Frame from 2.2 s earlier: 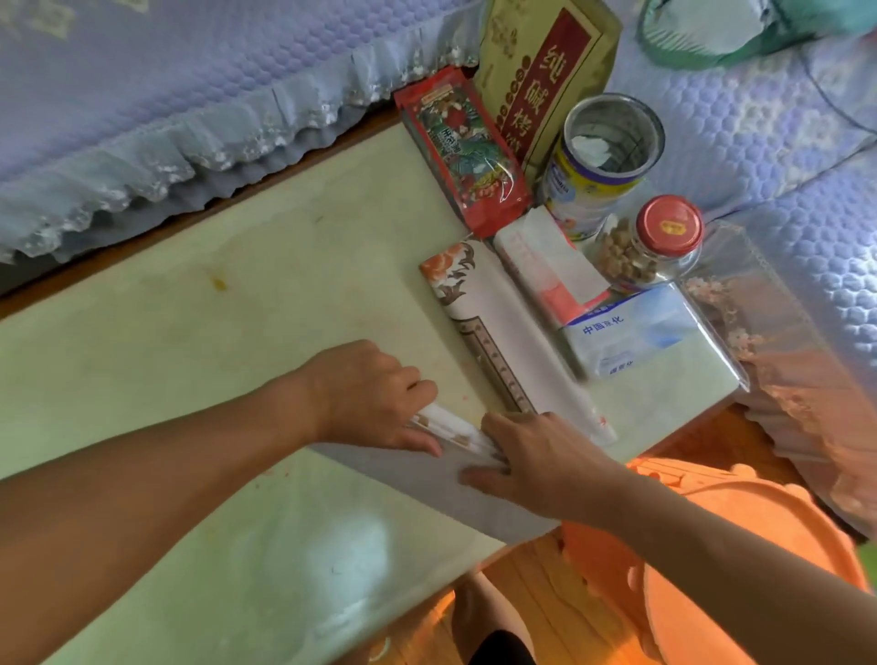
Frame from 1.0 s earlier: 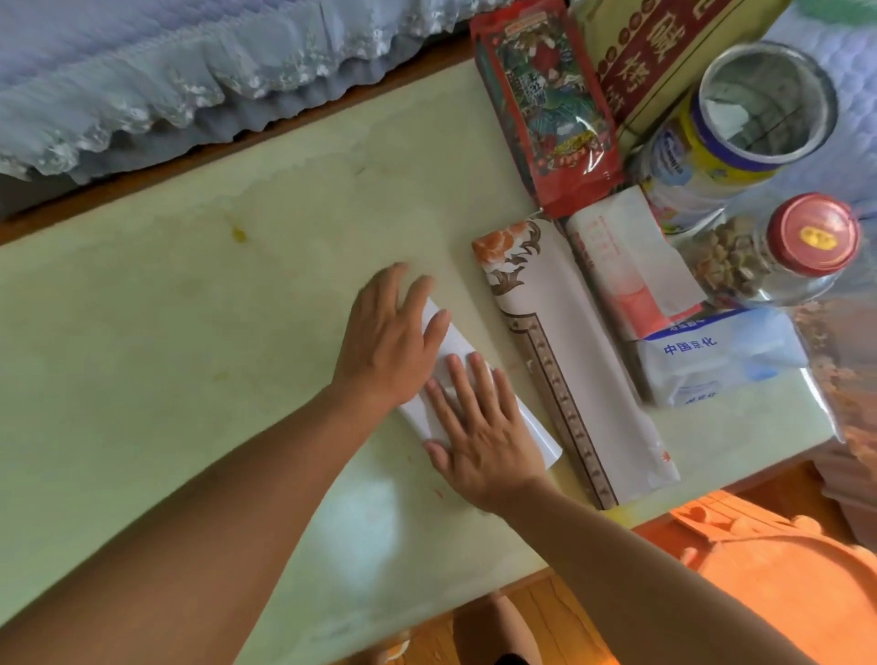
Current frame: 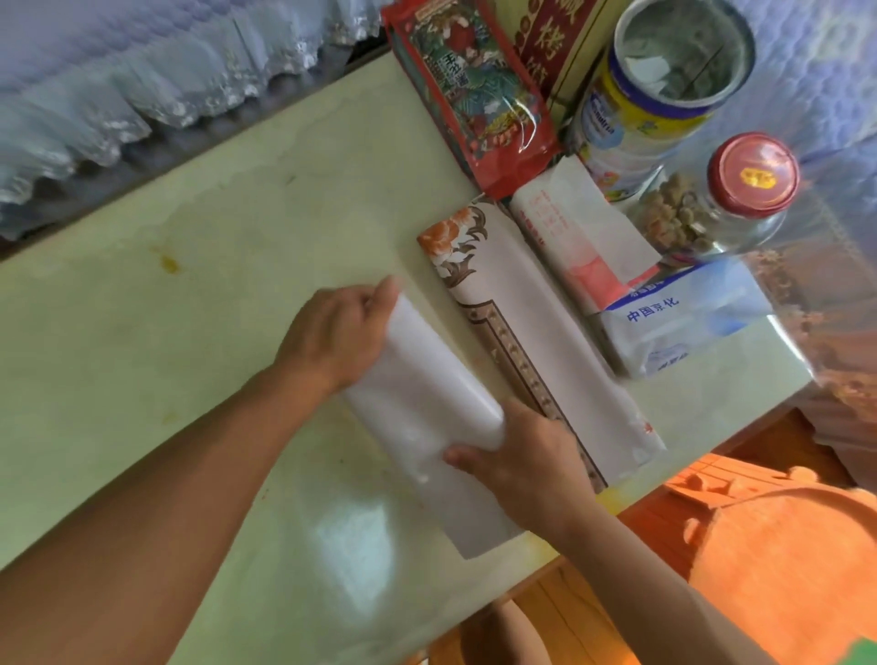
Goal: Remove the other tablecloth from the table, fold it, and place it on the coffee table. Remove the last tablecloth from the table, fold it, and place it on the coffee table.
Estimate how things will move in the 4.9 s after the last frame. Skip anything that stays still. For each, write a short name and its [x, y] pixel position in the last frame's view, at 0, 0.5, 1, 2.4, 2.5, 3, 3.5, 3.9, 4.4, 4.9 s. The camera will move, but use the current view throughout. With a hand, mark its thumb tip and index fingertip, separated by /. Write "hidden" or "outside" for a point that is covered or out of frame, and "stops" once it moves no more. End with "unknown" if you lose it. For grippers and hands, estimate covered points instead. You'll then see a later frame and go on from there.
white folded tablecloth: [432, 418] [565, 302] [571, 236] hidden hidden hidden hidden hidden hidden hidden
left hand: [394, 276]/[382, 311] [512, 212]/[471, 241] [515, 266]/[517, 231] unknown
right hand: [444, 444]/[484, 426] [530, 372]/[554, 315] [499, 365]/[525, 308] unknown

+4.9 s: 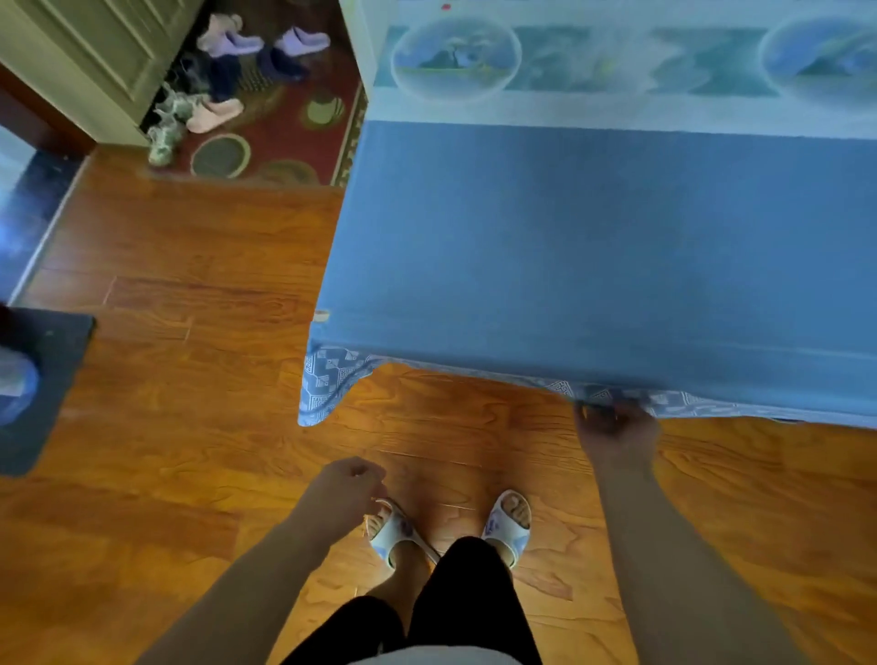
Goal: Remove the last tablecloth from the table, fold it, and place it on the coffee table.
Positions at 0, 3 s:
blue patterned tablecloth: [603, 219] [533, 394]
left hand: [379, 474]/[388, 482] [55, 559]/[85, 532]
right hand: [604, 404]/[617, 385] outside

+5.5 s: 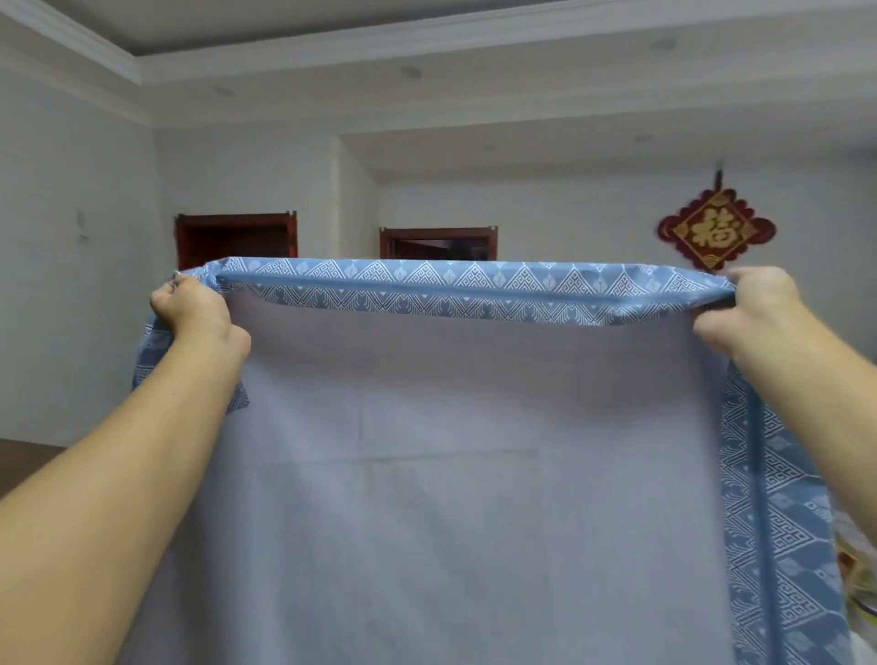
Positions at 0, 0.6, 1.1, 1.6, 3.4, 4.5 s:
blue patterned tablecloth: [473, 466] [550, 413] [588, 411] [582, 524] [607, 633] [680, 543]
left hand: [179, 277]/[187, 276] [404, 306]/[405, 305] [468, 314]/[467, 311] [465, 457]/[467, 455] outside [779, 627]/[776, 633]
right hand: [718, 280]/[708, 269] [732, 307]/[722, 305] [725, 325]/[715, 325] [676, 483]/[666, 479] outside [780, 540]/[770, 540]

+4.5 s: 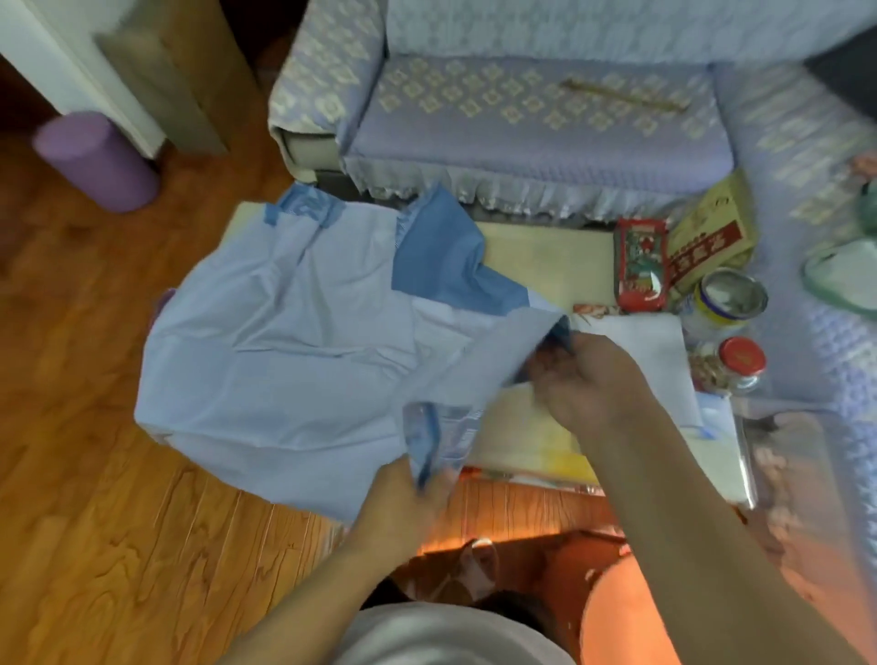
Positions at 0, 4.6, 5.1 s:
blue patterned tablecloth: [336, 350] [405, 243] [428, 229]
left hand: [457, 474]/[446, 483] [242, 68]/[249, 69] [350, 261]/[350, 251]
right hand: [545, 326]/[532, 320] [642, 146]/[637, 139] [521, 207]/[518, 213]

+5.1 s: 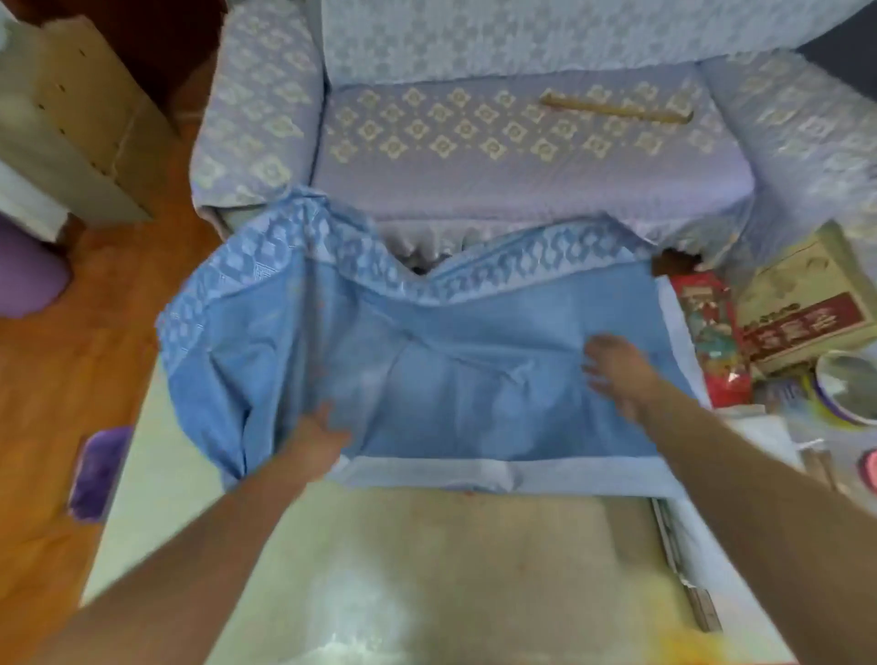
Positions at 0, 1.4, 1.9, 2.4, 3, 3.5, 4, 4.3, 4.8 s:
blue patterned tablecloth: [445, 363] [377, 380] [395, 531] [414, 528] [290, 504] [303, 501] [273, 532] [161, 593] outside
left hand: [343, 437]/[340, 416] [35, 414]/outside outside outside [93, 596]/[101, 597] [80, 600]/[77, 598] [69, 580]/[68, 583] outside outside
right hand: [582, 331]/[581, 342] [701, 442]/[734, 454] unknown

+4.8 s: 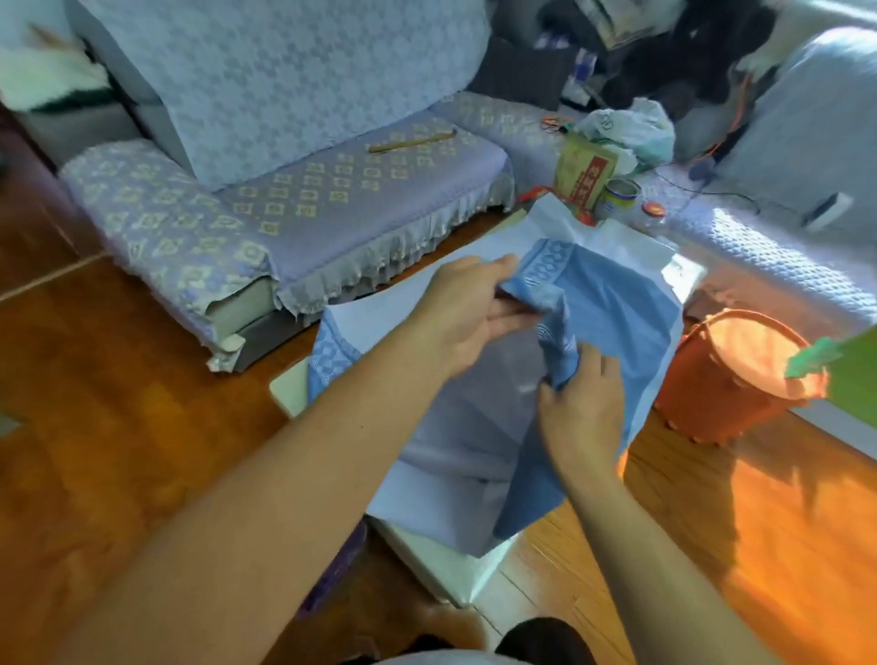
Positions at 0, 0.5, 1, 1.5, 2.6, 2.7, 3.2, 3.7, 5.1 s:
blue patterned tablecloth: [528, 377] [477, 356] [487, 411] [434, 456] [414, 380] [411, 384] [393, 385] [316, 393] [299, 348]
left hand: [513, 263]/[518, 270] [494, 509]/[481, 480] [372, 595]/[385, 572] outside [296, 460]/[301, 458] [320, 440]/[320, 430] [304, 415]/[301, 416] [135, 338]/[148, 361] [120, 355]/[135, 355]
right hand: [549, 380]/[568, 358] [643, 299]/[635, 323] [635, 283]/[636, 291] [465, 404]/[487, 412] [412, 570]/[399, 576] [390, 564]/[366, 576] [347, 563]/[333, 558] [323, 471]/[276, 504] [159, 379]/[180, 364]

